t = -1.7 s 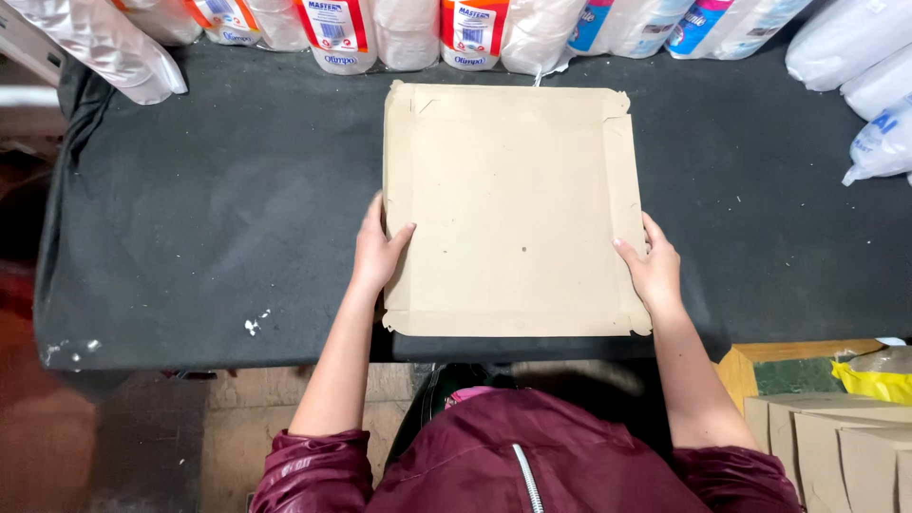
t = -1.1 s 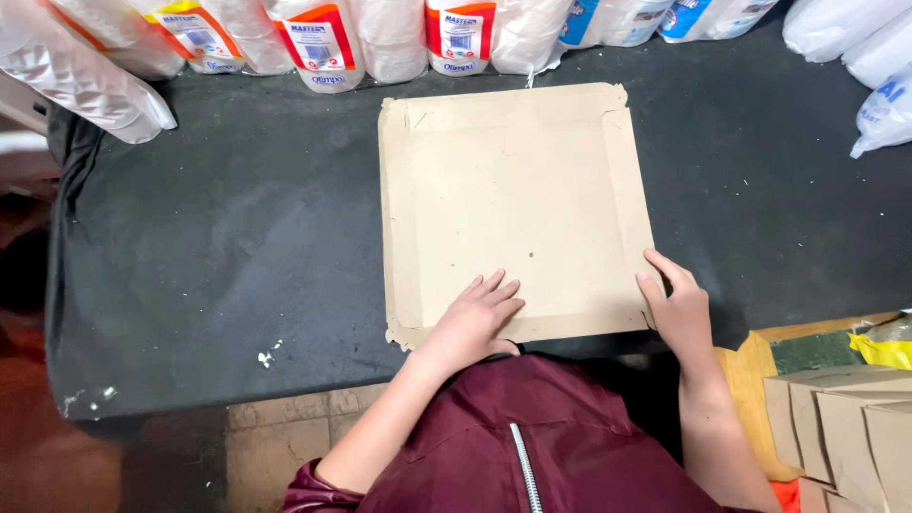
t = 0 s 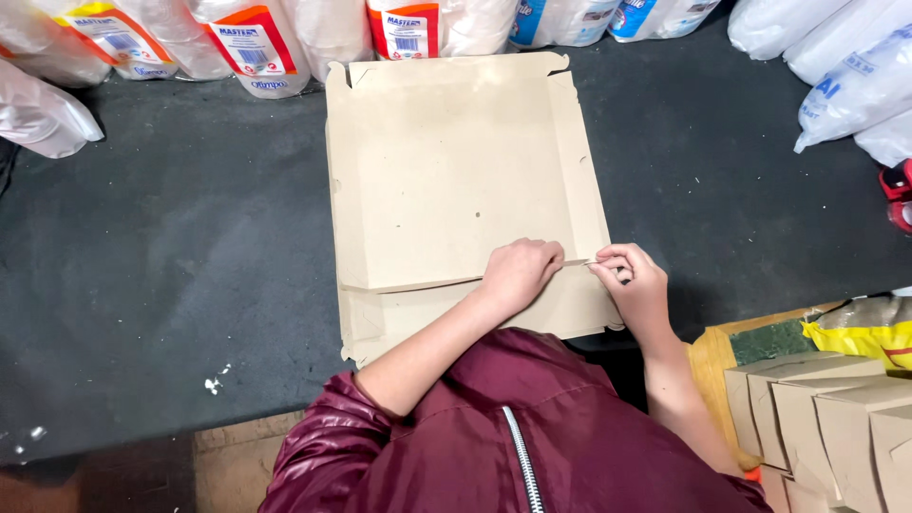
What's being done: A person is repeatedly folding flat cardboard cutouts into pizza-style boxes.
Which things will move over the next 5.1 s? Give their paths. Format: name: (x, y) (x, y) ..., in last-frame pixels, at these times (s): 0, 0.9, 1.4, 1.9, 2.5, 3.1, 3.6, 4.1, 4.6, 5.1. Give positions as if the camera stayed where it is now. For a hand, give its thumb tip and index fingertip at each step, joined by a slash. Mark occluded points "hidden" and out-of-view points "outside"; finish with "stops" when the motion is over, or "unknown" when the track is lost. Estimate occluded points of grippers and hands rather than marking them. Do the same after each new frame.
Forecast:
brown cardboard box cutout: (465, 171) (463, 172) (461, 169) (379, 251) (390, 230) (429, 224) (427, 195) (425, 194) (423, 192) (444, 218)
left hand: (559, 264)/(552, 267) (556, 263)/(553, 262) (429, 288)/(428, 281) (411, 407)/(401, 405) (498, 361)/(504, 316) (529, 335)/(529, 292) (521, 303)/(529, 288) (509, 286)/(509, 288) (511, 291)/(517, 291) (332, 312)/(354, 291)
right hand: (593, 266)/(597, 256) (579, 262)/(588, 255) (558, 278)/(553, 257) (529, 271)/(521, 274) (527, 278)/(516, 264) (570, 264)/(566, 242) (574, 257)/(568, 243) (554, 288)/(559, 279) (537, 287)/(545, 280) (581, 284)/(583, 276)

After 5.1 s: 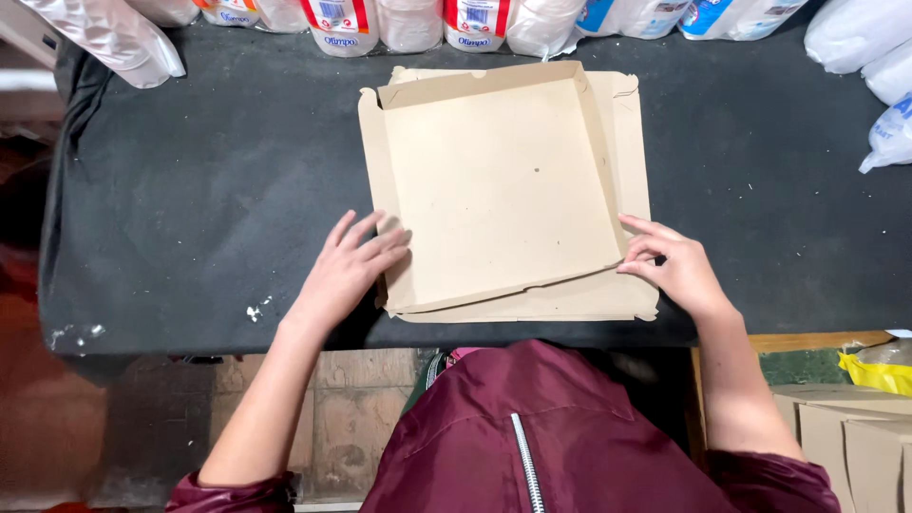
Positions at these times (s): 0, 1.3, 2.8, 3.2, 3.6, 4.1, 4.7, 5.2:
brown cardboard box cutout: (494, 187) (483, 154) (528, 180) (526, 169) (523, 167) (538, 180) (667, 196) (825, 215)
left hand: (377, 261)/(400, 245) (551, 260)/(542, 262) (581, 298)/(569, 298) (577, 293)/(563, 293) (574, 292)/(563, 291) (432, 249)/(399, 204) (451, 292)/(441, 259) (451, 327)/(450, 277)
right hand: (620, 271)/(624, 263) (578, 267)/(591, 265) (594, 340)/(593, 316) (595, 305)/(604, 303) (579, 300)/(587, 301) (622, 280)/(640, 255) (788, 294)/(787, 278) outside

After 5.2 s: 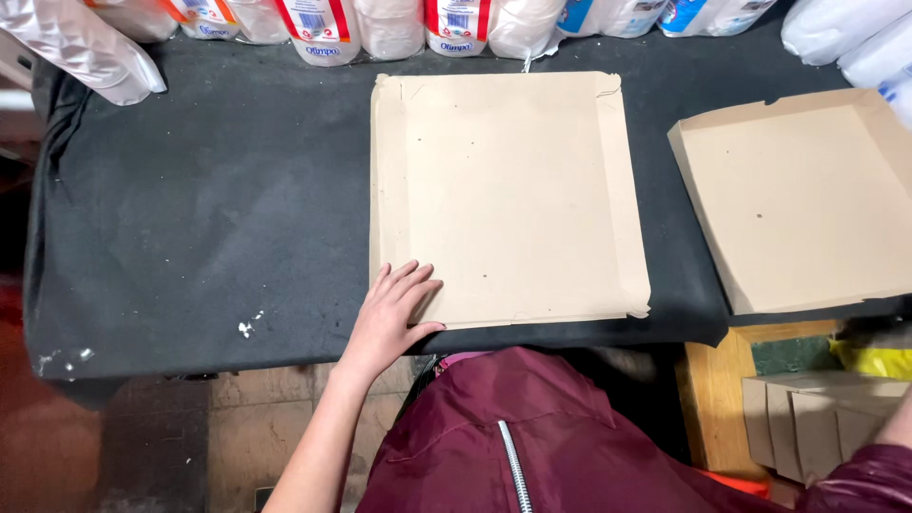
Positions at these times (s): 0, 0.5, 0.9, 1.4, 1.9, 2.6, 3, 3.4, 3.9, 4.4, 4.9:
brown cardboard box cutout: (506, 198) (506, 198) (498, 202) (512, 183) (505, 177) (502, 178) (498, 177) (499, 178) (480, 204) (472, 173) (479, 173)
left hand: (445, 331)/(441, 281) (451, 328)/(455, 294) (461, 328)/(459, 289) (494, 297)/(492, 278) (488, 278)/(479, 282) (490, 280)/(482, 282) (491, 283)/(488, 284) (492, 284)/(497, 283) (426, 318)/(419, 316) (554, 295)/(545, 284) (520, 292)/(515, 291)
right hand: outside (621, 256)/(648, 230) (616, 262)/(631, 229) (649, 242)/(651, 233) (641, 280)/(643, 262) (617, 276)/(623, 272) (616, 278)/(621, 277) (611, 277)/(615, 272) (605, 267)/(618, 241) (547, 255)/(584, 212) (610, 243)/(605, 203)

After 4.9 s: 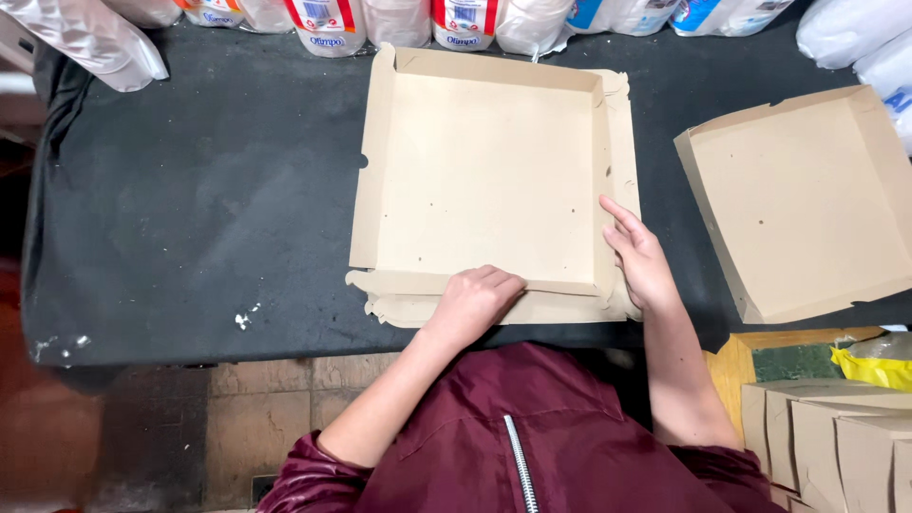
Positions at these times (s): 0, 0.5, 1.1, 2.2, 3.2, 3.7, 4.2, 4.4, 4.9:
brown cardboard box cutout: (484, 171) (484, 164) (485, 164) (478, 188) (458, 161) (459, 162) (456, 161) (461, 161) (438, 211)
left hand: (522, 292)/(518, 292) (521, 266)/(521, 267) (519, 268)/(519, 272) (472, 318)/(470, 320) (499, 259)/(490, 261) (500, 263)/(498, 260) (501, 265)/(505, 265) (484, 265)/(492, 259) (374, 294)/(375, 298)
right hand: (615, 245)/(612, 204) (606, 278)/(612, 265) (612, 280)/(617, 278) (578, 259)/(616, 230) (593, 278)/(576, 241) (568, 264)/(573, 262) (553, 266)/(561, 265) (568, 264)/(574, 261) (583, 248)/(579, 236)

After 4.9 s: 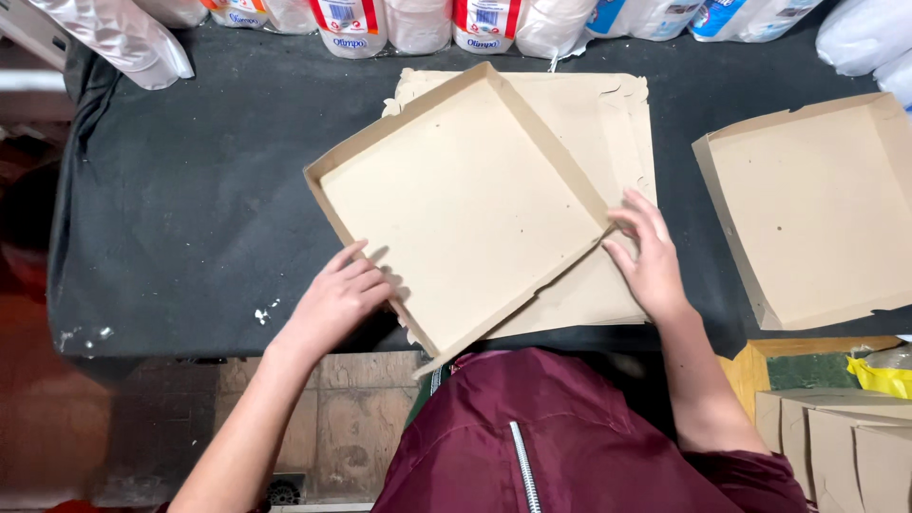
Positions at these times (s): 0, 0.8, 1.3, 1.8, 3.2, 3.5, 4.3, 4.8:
brown cardboard box cutout: (459, 209) (495, 169) (493, 169) (494, 170) (845, 205) (841, 204) stops
left hand: (395, 290)/(396, 293) (530, 273)/(523, 281) (531, 277)/(524, 283) (528, 342)/(533, 331) (488, 322)/(502, 308) stops
right hand: (602, 250)/(598, 237) (604, 290)/(608, 288) (583, 285)/(586, 285) (606, 264)/(611, 255) (727, 263)/(714, 246) (772, 237)/(787, 219) (767, 250)/(769, 248) (761, 259)/(764, 258)

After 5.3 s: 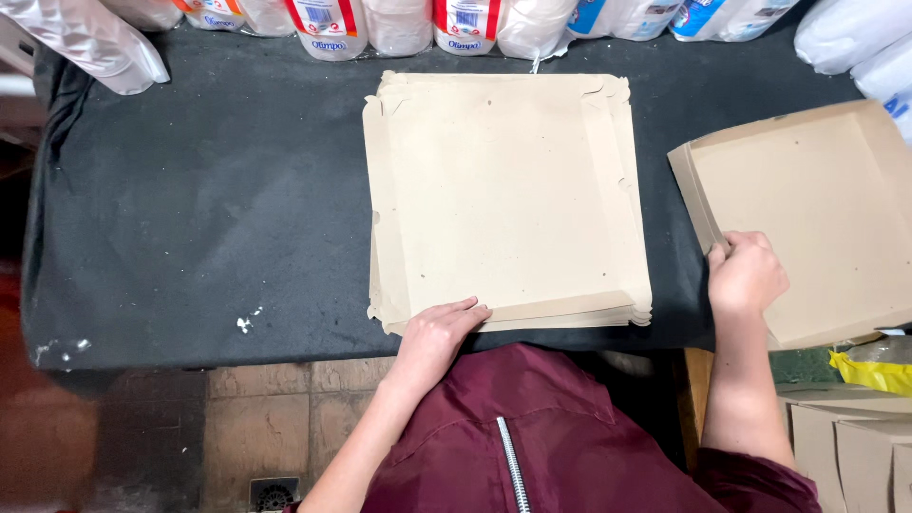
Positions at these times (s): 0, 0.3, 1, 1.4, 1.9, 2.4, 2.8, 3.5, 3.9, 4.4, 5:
brown cardboard box cutout: (500, 198) (499, 199) (492, 174) (492, 170) (491, 171) (487, 171) (495, 171) (466, 197) (464, 167) (476, 159) (477, 158)
left hand: (470, 325)/(485, 311) (471, 325)/(485, 311) (465, 287)/(462, 278) (559, 272)/(550, 271) (573, 262)/(568, 269) (574, 270)/(570, 273) (520, 278)/(524, 270) (525, 336)/(524, 335) (557, 296)/(546, 294) (534, 282)/(524, 285) (538, 277)/(527, 281)
right hand: (723, 245)/(721, 238) (723, 241)/(722, 230) (593, 312)/(590, 262) (595, 278)/(601, 259) (619, 279)/(619, 269) (599, 270)/(596, 268) (614, 270)/(619, 261) (556, 274)/(608, 224) (572, 314)/(556, 272) (576, 295)/(573, 290) (582, 294)/(580, 288)

